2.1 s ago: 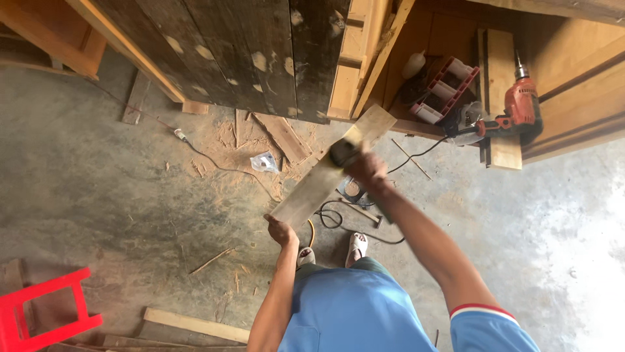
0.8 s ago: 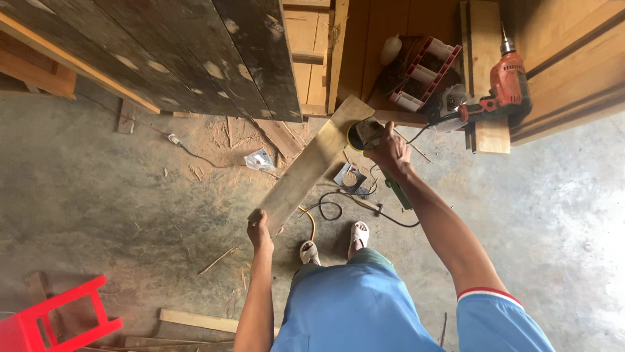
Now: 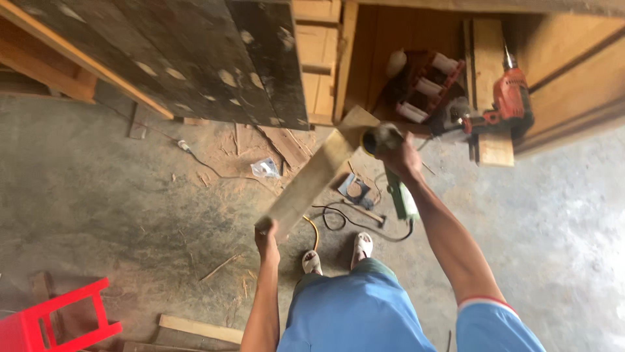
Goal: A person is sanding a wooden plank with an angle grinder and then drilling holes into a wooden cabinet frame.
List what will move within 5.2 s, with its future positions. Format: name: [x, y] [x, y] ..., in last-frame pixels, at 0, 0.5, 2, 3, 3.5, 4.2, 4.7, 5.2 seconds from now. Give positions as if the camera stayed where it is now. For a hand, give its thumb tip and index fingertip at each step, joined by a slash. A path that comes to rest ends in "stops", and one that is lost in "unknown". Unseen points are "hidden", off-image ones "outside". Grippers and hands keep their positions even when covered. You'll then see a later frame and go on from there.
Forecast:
wooden plank with one pale and one dark face: [319, 172] [335, 160] [339, 156] [341, 152] [340, 151] [339, 153] [338, 156] [334, 159]
green angle grinder with yellow sanding disc: [395, 176] [400, 206] [395, 172] [365, 199] [328, 233] [337, 221] [357, 200] [413, 154]
left hand: [278, 219]/[267, 219] [287, 208]/[281, 205] [286, 212]/[282, 206] [286, 210]/[281, 210] [283, 208]/[284, 203] [286, 203]/[283, 200] [287, 208]/[282, 210] [285, 210]/[278, 210]
right hand: [372, 152]/[400, 134] [377, 185]/[405, 172] [369, 158]/[394, 137] [334, 195]/[356, 169] [288, 236]/[313, 194] [295, 224]/[322, 174] [329, 193]/[346, 161] [387, 143]/[410, 117]

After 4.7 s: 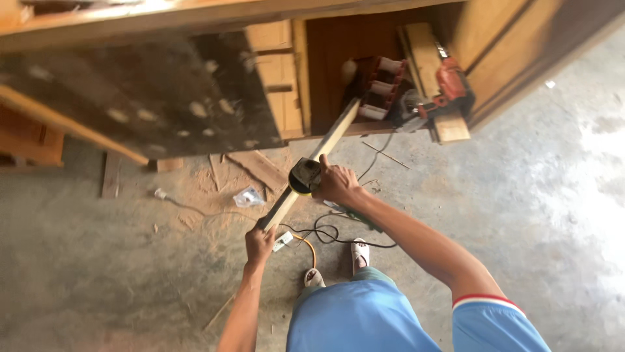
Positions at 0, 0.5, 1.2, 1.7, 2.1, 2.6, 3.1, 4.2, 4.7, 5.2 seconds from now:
wooden plank with one pale and one dark face: [312, 163] [310, 168] [305, 174] [296, 159] [295, 159] [318, 149] [316, 151] [316, 164] [312, 169] [310, 166]
green angle grinder with yellow sanding disc: [339, 198] [379, 146] [401, 158] [377, 189] [369, 200] [346, 223] [342, 222] [354, 182] [370, 142] [378, 118]
left hand: [275, 224]/[271, 226] [274, 226]/[267, 227] [270, 233]/[266, 234] [279, 222]/[267, 215] [277, 219]/[267, 217] [300, 220]/[296, 219] [296, 220]/[293, 213] [293, 228]/[287, 227] [288, 233]/[282, 230] [286, 229]/[280, 227]
right hand: [312, 197]/[321, 165] [353, 141]/[368, 114] [382, 136]/[407, 123] [350, 174]/[373, 158] [340, 193]/[360, 169] [312, 230]/[327, 194] [302, 232]/[322, 192] [332, 181]/[338, 156] [346, 138]/[359, 109] [352, 111]/[370, 84]

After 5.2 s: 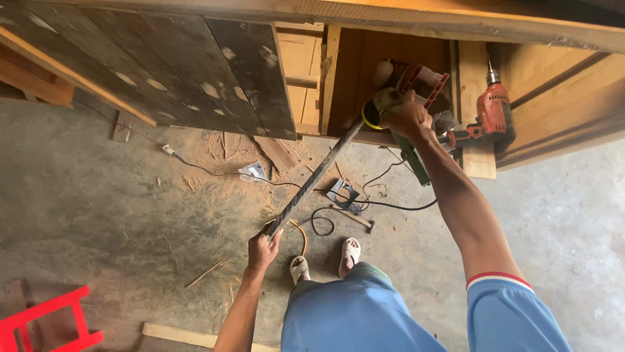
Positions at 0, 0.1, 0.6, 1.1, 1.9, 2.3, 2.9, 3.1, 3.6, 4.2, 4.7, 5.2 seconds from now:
green angle grinder with yellow sanding disc: [404, 140] [399, 148] [359, 206] [332, 230] [322, 241] [337, 231] [339, 227] [352, 212] [389, 164] [413, 134] [385, 177] [356, 205]
right hand: [378, 125]/[405, 100] [371, 134]/[398, 109] [329, 197]/[348, 171] [295, 231]/[321, 196] [282, 245]/[304, 202] [296, 228]/[323, 192] [304, 226]/[327, 185] [320, 208]/[342, 174] [365, 155]/[386, 126] [382, 121]/[417, 88] [353, 168]/[377, 133] [325, 200]/[340, 167]

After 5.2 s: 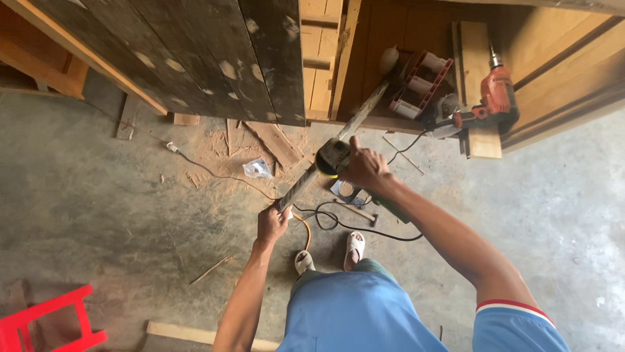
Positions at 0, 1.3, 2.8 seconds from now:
wooden plank with one pale and one dark face: [334, 145] [354, 108] [354, 108]
green angle grinder with yellow sanding disc: [367, 184] [467, 237] [394, 164]
left hand: [291, 206]/[285, 210] [351, 181]/[353, 190] [388, 205]/[381, 188]
right hand: [337, 179]/[350, 147] [501, 222]/[485, 221] [386, 180]/[382, 178]

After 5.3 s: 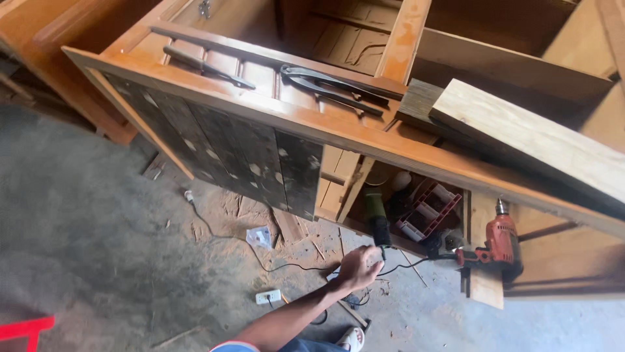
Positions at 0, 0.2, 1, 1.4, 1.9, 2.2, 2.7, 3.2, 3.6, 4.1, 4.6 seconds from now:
wooden plank with one pale and one dark face: hidden outside [338, 229] [352, 203] [348, 192] [348, 189] [353, 186] [346, 218] [347, 211] [352, 211] [341, 197]
left hand: [383, 258]/[379, 249] [342, 296]/[362, 261] [350, 154]/[358, 139] [336, 164]/[347, 127] [335, 160]/[344, 128] [334, 158]/[344, 130] [335, 157]/[347, 128] [333, 163]/[346, 126] [343, 229]/[339, 201] [339, 166]/[341, 126] [336, 161]/[344, 128]

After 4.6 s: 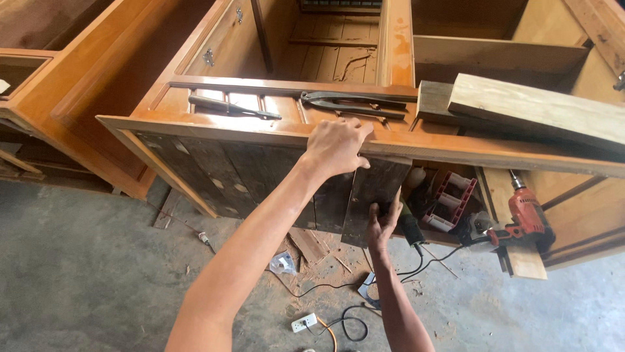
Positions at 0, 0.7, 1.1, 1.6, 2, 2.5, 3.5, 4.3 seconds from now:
red electric drill: [527, 214] [527, 214] [527, 214] [527, 214] [527, 214] [526, 219] [434, 351] [363, 275]
right hand: [373, 202]/[402, 186] [368, 203]/[403, 184] [371, 201]/[400, 181] [369, 199]/[403, 181] [467, 241]/[491, 242] [512, 213]/[535, 239] outside [334, 305]/[387, 282]

